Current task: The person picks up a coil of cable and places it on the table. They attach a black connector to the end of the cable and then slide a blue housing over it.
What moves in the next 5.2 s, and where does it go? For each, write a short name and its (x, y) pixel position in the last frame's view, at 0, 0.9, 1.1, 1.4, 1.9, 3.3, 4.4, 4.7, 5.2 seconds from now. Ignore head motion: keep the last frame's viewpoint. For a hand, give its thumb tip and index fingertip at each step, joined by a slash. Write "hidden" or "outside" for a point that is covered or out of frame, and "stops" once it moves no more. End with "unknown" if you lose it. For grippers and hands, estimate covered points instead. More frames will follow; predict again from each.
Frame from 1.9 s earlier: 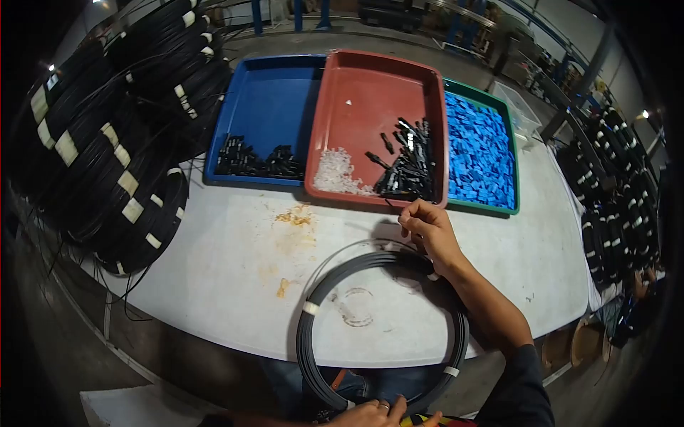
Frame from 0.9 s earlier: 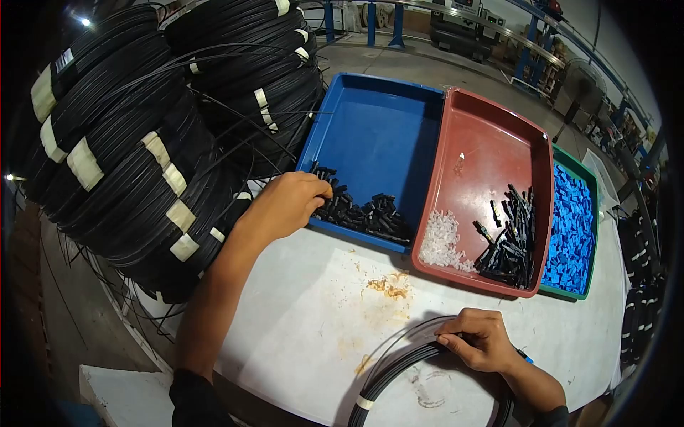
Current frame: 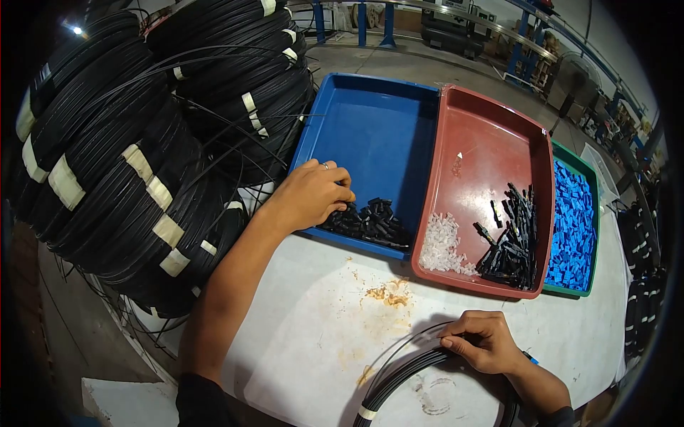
coil of black cable: (436, 404) (462, 416) (464, 416) (460, 413) (441, 406) (433, 397) (436, 395) (434, 403) (443, 418)
small black connector cap: hidden (496, 289) (492, 301) (488, 311) hidden hidden hidden hidden hidden
small black connector cap: hidden hidden hidden hidden hidden hidden (362, 191) (404, 212) (504, 303)
left hand: (342, 207)/(349, 200) (496, 295)/(498, 283) (492, 309)/(495, 295) (483, 318)/(487, 307) (325, 191)/(339, 182) (381, 230)/(389, 221) (368, 198)/(384, 181) (404, 225)/(413, 191) (498, 309)/(507, 296)
right hand: (443, 343)/(440, 335) (517, 317)/(518, 316) (518, 319)/(518, 320) (511, 320)/(512, 319) (492, 327)/(496, 324) (492, 320)/(495, 319) (494, 319)/(495, 318) (496, 321)/(499, 319) (526, 304)/(524, 302)

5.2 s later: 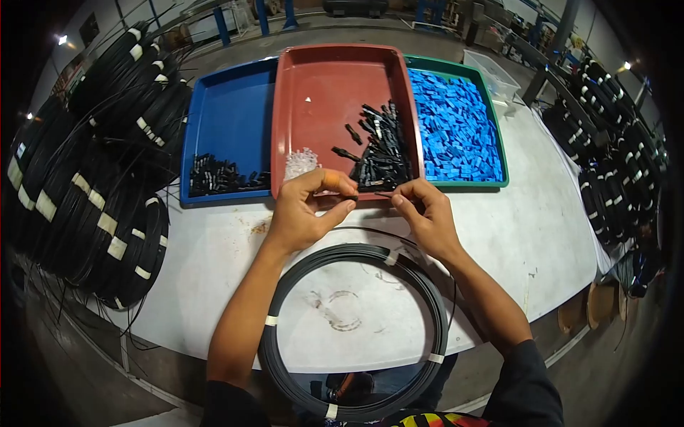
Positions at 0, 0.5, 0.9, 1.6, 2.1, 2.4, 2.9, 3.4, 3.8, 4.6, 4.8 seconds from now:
coil of black cable: (354, 332) (359, 325) (357, 324) (356, 324) (358, 323) (357, 323) (359, 323) (358, 313) (353, 295) (355, 332) (354, 333)
small black connector cap: (351, 199) (355, 217) (359, 223) (364, 229) (368, 230) (372, 237) hidden hidden hidden hidden hidden
black connector body: (345, 154) (345, 154) (345, 154) (345, 154) (345, 154) (345, 154) (345, 154) (345, 154) (353, 158) (340, 184) (341, 209)
left hand: (350, 206)/(347, 190) (353, 227)/(342, 188) (356, 234)/(343, 194) (360, 239)/(357, 212) (357, 232)/(353, 219) (357, 238)/(351, 234) (358, 245)/(355, 236) (327, 156)/(332, 144) (342, 156)/(345, 150) (341, 196)/(342, 166) (342, 220)/(345, 195)
right hand: (394, 199)/(396, 198) (392, 221)/(395, 222) (391, 223)/(393, 225) (383, 231)/(385, 229) (376, 231)/(377, 220) (374, 247)/(369, 230) (372, 252)/(368, 238) (371, 254)/(368, 243) stops

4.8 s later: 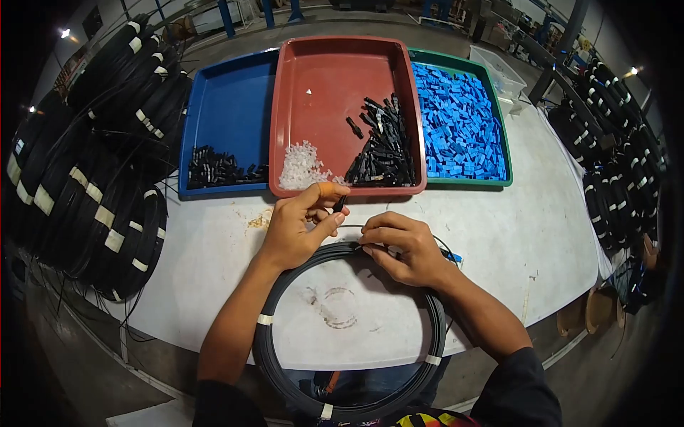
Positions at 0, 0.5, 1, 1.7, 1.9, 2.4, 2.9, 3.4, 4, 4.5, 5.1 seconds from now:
black connector body: (339, 204) (343, 217) (351, 228) (356, 229) (356, 230) (358, 235) (357, 236) (355, 233) (358, 237) (359, 243) (359, 244)
left hand: (339, 215)/(343, 190) (343, 226)/(340, 202) (341, 235)/(346, 223) (343, 240)/(346, 230) (340, 240)/(346, 231) (346, 244)/(344, 232) (350, 247)/(347, 232) (348, 237)/(345, 231) (349, 243)/(344, 238) (357, 255)/(349, 250) (352, 248)/(349, 246)
right hand: (370, 251)/(364, 241) (371, 240)/(367, 231) (373, 233)/(371, 227) (374, 236)/(369, 228) (373, 237)/(369, 230) (371, 239)/(367, 235) (371, 239)/(366, 233) (371, 242)/(367, 231) (370, 243)/(375, 237) (372, 258)/(367, 245) (366, 249)/(366, 239)

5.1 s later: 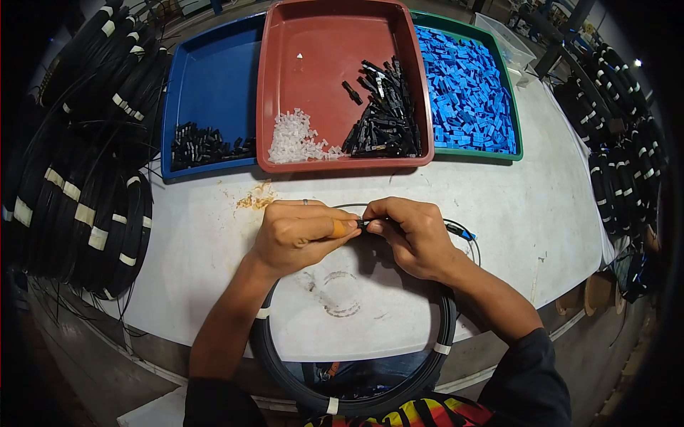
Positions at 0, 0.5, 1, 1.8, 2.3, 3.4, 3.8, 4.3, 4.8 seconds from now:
coil of black cable: (354, 321) (353, 321) (352, 322) (352, 321) (352, 321) (353, 311) (347, 294) (348, 287) (352, 292)
black connector body: (361, 224) (362, 225) (367, 226) (348, 221) (350, 213) (349, 230) (351, 233) (347, 231) (349, 225)
left hand: (354, 229)/(350, 228) (357, 233)/(351, 229) (354, 235)/(352, 226) (345, 227)/(339, 176) (344, 220)/(326, 163) (288, 131)/(289, 121) (322, 147)/(326, 145) (328, 148)/(330, 143) (325, 137)/(324, 130)
right hand: (370, 230)/(369, 218) (369, 233)/(370, 221) (370, 232)/(372, 215) (393, 232)/(363, 217) (392, 227)/(358, 208) (380, 243)/(358, 226) (379, 244)/(356, 225) (374, 241)/(352, 227) (378, 236)/(354, 220)

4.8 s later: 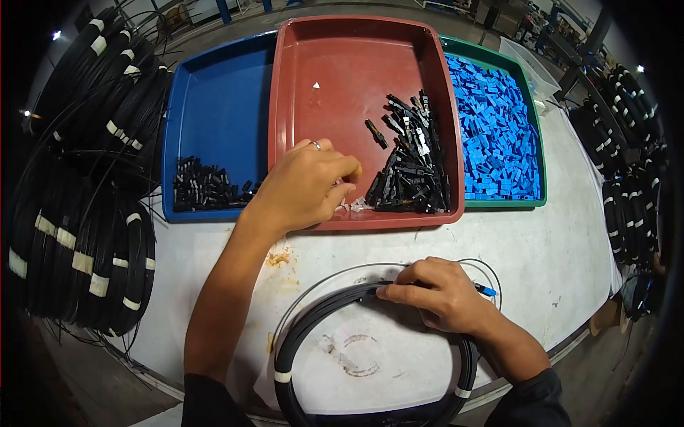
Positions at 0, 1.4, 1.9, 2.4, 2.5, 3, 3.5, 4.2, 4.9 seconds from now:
coil of black cable: (375, 363) (378, 383) (380, 381) (380, 382) (380, 383) (380, 382) (381, 382) (408, 383) (424, 336)
black connector body: (374, 294) (395, 282) (394, 284) (391, 295) (392, 296) (392, 298) (392, 299) hidden hidden
small clear plastic cap: (341, 183) (376, 280) (376, 282) hidden hidden hidden hidden hidden hidden
left hand: (347, 191)/(347, 184) (373, 289)/(372, 276) (374, 288)/(373, 264) (376, 320)/(384, 281) (374, 322)/(383, 283) (368, 304)/(384, 282) (368, 308)/(383, 285) (316, 269)/(335, 239) (507, 184)/(513, 175)
right hand: (403, 304)/(380, 292) (413, 287)/(413, 277) (409, 289)/(410, 283) (411, 293)/(406, 291) (408, 296)/(406, 293) (405, 301)/(405, 293) (405, 301)/(404, 296) (404, 315)/(391, 301) (401, 319)/(383, 299)

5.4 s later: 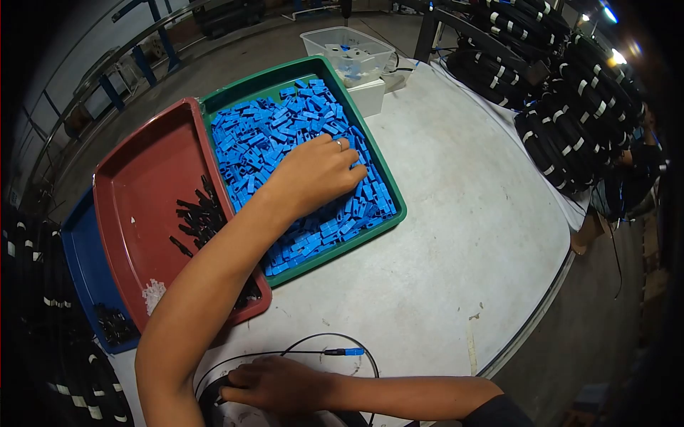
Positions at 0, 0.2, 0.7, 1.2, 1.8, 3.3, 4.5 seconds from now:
coil of black cable: (286, 412) (279, 421) outside outside stops
blue connector housing: hidden hidden (190, 365) (194, 375) (197, 387) (197, 395) (203, 394)
left hand: (339, 180)/(350, 173) (327, 175)/(346, 156) (201, 369)/(184, 360) (210, 383)/(192, 371) (214, 391)/(210, 380) (218, 413)/(196, 385) (231, 405)/(205, 385)
right hand: (254, 400)/(232, 393) (257, 399)/(227, 388) (244, 396)/(220, 387) (243, 384)/(220, 380) (254, 387)/(219, 382) (242, 378)/(221, 361) (249, 390)/(219, 387)

